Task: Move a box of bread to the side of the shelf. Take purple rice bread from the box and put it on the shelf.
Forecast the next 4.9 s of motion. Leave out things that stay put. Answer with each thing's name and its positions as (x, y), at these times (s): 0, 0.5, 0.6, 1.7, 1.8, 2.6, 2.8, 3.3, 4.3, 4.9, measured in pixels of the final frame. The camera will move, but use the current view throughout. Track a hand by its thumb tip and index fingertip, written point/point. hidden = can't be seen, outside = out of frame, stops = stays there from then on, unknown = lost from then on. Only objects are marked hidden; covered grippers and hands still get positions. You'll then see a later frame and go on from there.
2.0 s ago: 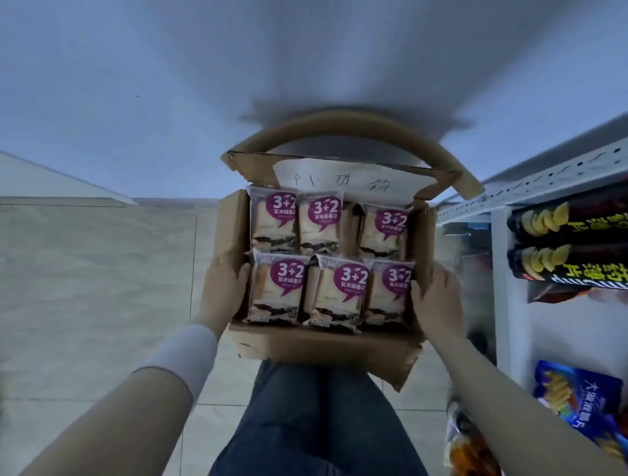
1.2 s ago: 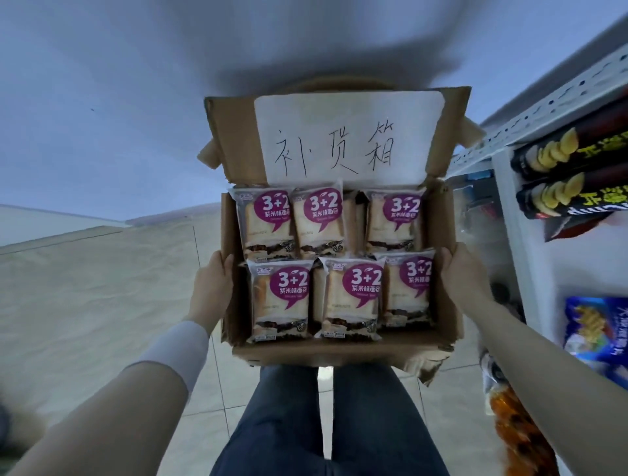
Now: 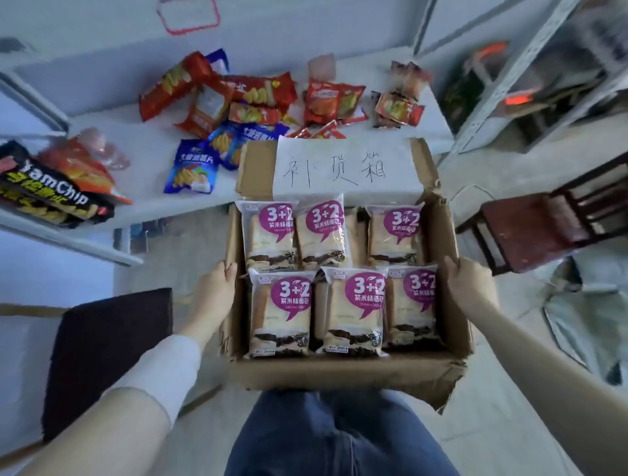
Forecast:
cardboard box with handwritten label: (341, 280) (504, 208) (533, 203) (576, 217) stops
purple rice bread pack: (269, 236) (465, 142) (498, 137) (569, 178) (568, 181) (579, 178) (579, 179) (586, 161) outside outside
purple rice bread pack: (281, 313) (439, 198) (466, 185) (543, 192) (542, 193) (538, 195) (547, 191) (577, 198) outside outside
purple rice bread pack: (323, 232) (508, 170) (539, 167) (587, 203) stops
purple rice bread pack: (353, 311) (505, 231) (531, 223) (564, 225) (564, 227) (573, 226) stops
purple rice bread pack: (395, 235) (577, 207) (604, 208) (614, 238) stops
purple rice bread pack: (412, 305) (553, 268) (573, 264) stops
left hand: (231, 262)/(228, 271) (425, 139)/(408, 150) (461, 125)/(443, 136) (548, 163)/(538, 166) (549, 164)/(538, 167) (588, 173)/(582, 166) (587, 178)/(579, 169) (596, 158)/(589, 148) outside outside
right hand: (450, 255)/(451, 273) (621, 258)/(604, 271) outside/(625, 274) (625, 270)/(615, 280) (622, 273)/(612, 282) (532, 190)/(533, 209) (538, 185)/(538, 199) (564, 202)/(568, 202) outside outside

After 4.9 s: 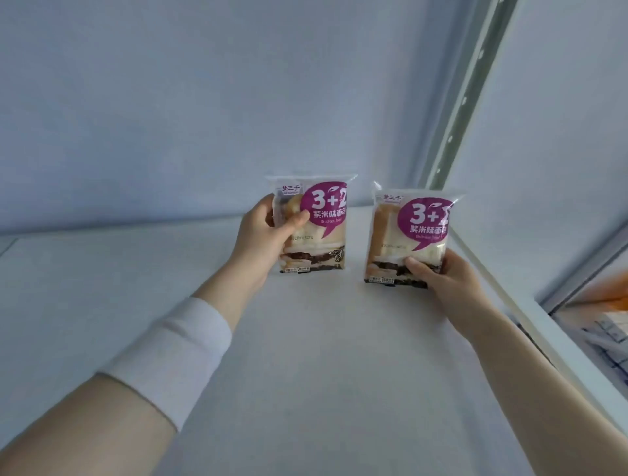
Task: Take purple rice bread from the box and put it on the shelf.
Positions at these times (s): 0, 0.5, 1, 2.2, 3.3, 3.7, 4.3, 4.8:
purple rice bread pack: (312, 224) (325, 180) (323, 167) stops
purple rice bread pack: (409, 238) (383, 179) (384, 165) stops
purple rice bread pack: outside outside outside outside outside outside hidden (242, 394)
purple rice bread pack: outside outside outside outside outside outside hidden (436, 463)
left hand: (307, 210)/(300, 203) (320, 176)/(307, 168) (324, 184)/(289, 167) unknown
right hand: (402, 260)/(406, 250) (381, 198)/(394, 185) (384, 200)/(417, 176) unknown

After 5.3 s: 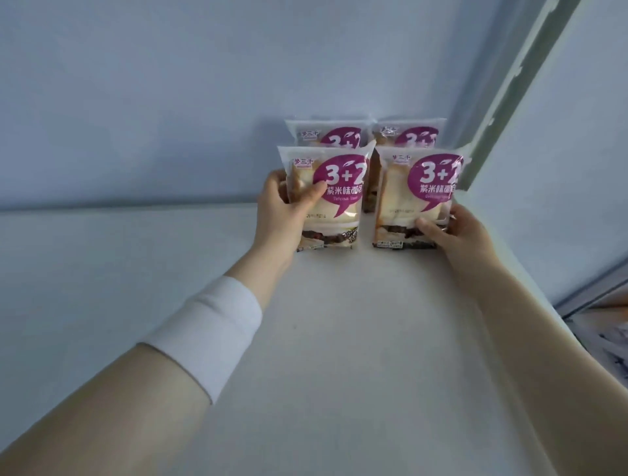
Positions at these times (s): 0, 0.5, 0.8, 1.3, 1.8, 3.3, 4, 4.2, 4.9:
purple rice bread pack: (327, 197) (333, 185) (333, 169) stops
purple rice bread pack: (416, 197) (412, 184) (413, 170) stops
purple rice bread pack: outside outside outside outside outside outside hidden hidden (330, 223)
purple rice bread pack: outside outside outside outside outside outside hidden hidden (425, 225)
left hand: (327, 183)/(306, 176) (333, 171)/(304, 159) (321, 193)/(272, 164) outside unknown
right hand: (415, 217)/(423, 207) (402, 207)/(426, 193) (409, 236)/(460, 206) outside unknown

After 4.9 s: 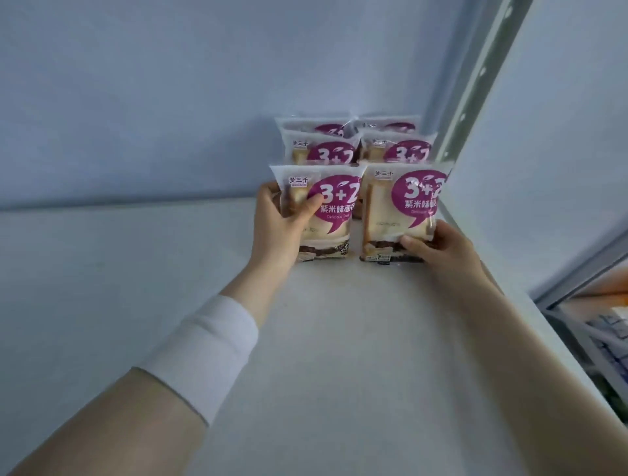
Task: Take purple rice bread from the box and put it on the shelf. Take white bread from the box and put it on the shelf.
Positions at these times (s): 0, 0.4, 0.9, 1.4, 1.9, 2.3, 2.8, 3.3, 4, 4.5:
purple rice bread pack: (317, 212) (324, 194) (321, 199) stops
purple rice bread pack: (403, 212) (397, 196) (393, 204) stops
left hand: (320, 196)/(294, 187) (325, 181)/(295, 167) (319, 365)/(319, 312) outside outside outside outside outside outside outside
right hand: (397, 240)/(403, 226) (392, 221)/(411, 210) (403, 373)/(437, 319) outside outside outside outside outside unknown

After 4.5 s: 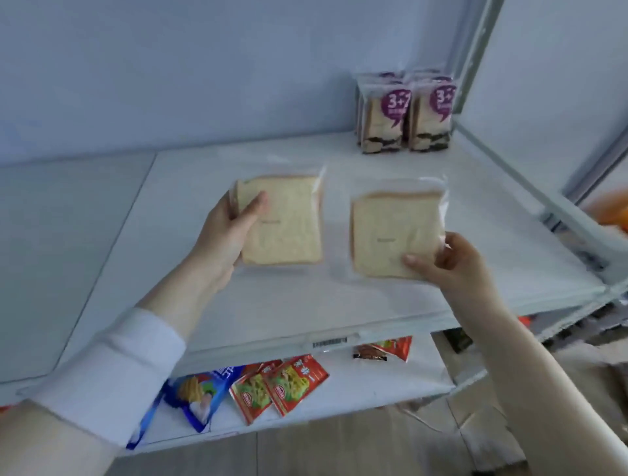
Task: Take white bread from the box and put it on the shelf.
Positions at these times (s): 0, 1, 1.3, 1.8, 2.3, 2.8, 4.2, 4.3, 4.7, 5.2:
white bread in clear wrapper: (280, 218) (271, 115) stops
white bread in clear wrapper: (396, 233) (325, 109) (320, 107) stops
white bread in clear wrapper: outside outside outside outside outside outside outside outside outside (245, 183)
white bread in clear wrapper: outside outside outside outside outside outside outside outside outside (352, 200)
left hand: (263, 191)/(266, 188) (265, 108)/(247, 102) (258, 110)/(231, 103) (309, 219)/(318, 201) outside outside outside outside (579, 297)/(575, 289) (231, 170)/(228, 169)
right hand: (400, 258)/(418, 240) (331, 124)/(347, 113) (323, 128)/(352, 107) (367, 231)/(376, 203) outside outside outside outside outside (362, 221)/(367, 223)

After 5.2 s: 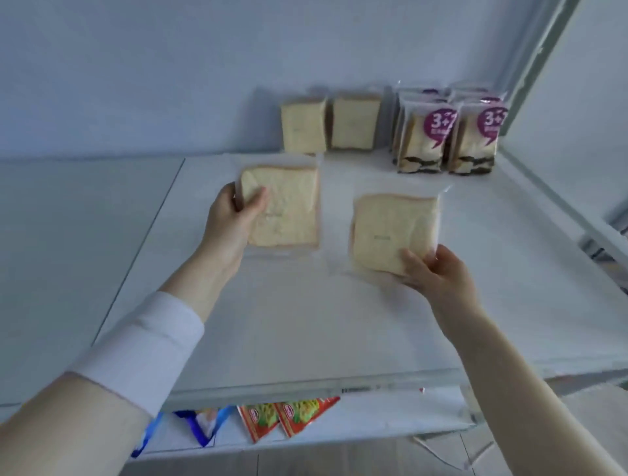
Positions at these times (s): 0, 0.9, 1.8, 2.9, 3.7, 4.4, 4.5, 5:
white bread in clear wrapper: (280, 206) (305, 120) (485, 267) stops
white bread in clear wrapper: (394, 233) (356, 121) (416, 172) stops
white bread in clear wrapper with green sticker: outside outside outside outside outside outside outside (493, 307)
left hand: (264, 190)/(261, 188) (296, 129)/(277, 126) outside outside outside outside outside (475, 259)/(455, 256)
right hand: (401, 254)/(404, 253) (362, 154)/(387, 138) outside outside outside outside outside outside

